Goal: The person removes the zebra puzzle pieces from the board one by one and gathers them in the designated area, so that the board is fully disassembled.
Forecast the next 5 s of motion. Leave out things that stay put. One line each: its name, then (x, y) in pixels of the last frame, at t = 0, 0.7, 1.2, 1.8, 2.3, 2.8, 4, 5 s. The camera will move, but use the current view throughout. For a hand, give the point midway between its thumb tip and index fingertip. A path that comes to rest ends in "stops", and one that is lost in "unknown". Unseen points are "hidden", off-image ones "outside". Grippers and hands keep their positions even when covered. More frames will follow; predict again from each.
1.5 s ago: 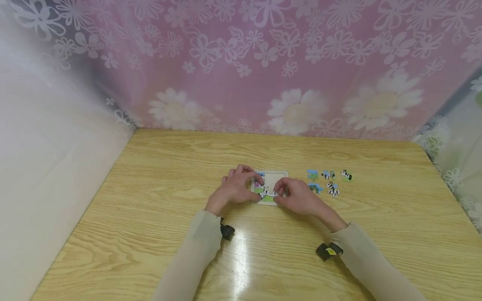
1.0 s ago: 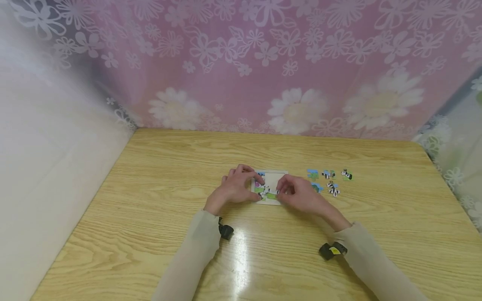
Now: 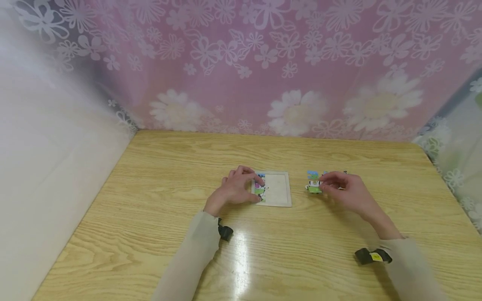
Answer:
puzzle piece with zebra legs and grass: (314, 187) (341, 189) (352, 191) stops
left hand: (267, 192) (267, 192) (267, 192) (263, 182) stops
right hand: (324, 184) (352, 185) (361, 186) (358, 185) (335, 180) (306, 178) (270, 182) (269, 181)

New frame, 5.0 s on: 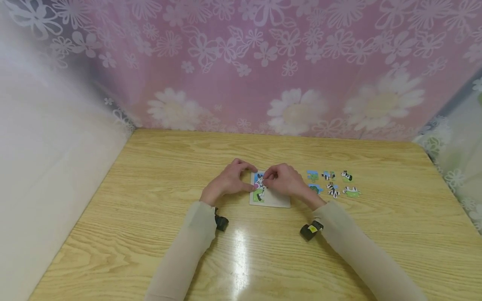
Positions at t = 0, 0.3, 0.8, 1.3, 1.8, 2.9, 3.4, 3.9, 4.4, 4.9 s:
blue corner puzzle piece with zebra head: (258, 177) (258, 177) (258, 178) (258, 177) (262, 176) (311, 190) (316, 200) (315, 203) stops
right hand: (269, 181) (268, 181) (268, 181) (268, 181) (271, 177) (320, 190) (325, 201) (325, 203) (307, 191) (285, 187)

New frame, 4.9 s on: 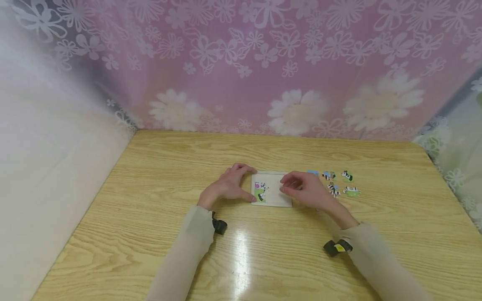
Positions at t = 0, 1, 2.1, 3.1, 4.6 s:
puzzle piece with pink zebra muzzle: (261, 186) (260, 185) (269, 183) (313, 186) (337, 204)
right hand: (286, 187) (269, 187) (278, 182) (322, 185) (346, 198)

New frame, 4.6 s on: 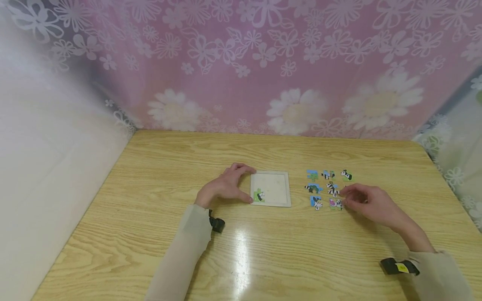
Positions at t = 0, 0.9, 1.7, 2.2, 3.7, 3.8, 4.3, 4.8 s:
green corner puzzle piece with hoof: (258, 196) (258, 196) (258, 196) (259, 196) (280, 193) (284, 193) (307, 191) (330, 196)
right hand: (345, 197) (309, 189) (276, 192) (268, 195) (288, 191) (292, 190) (315, 188) (338, 192)

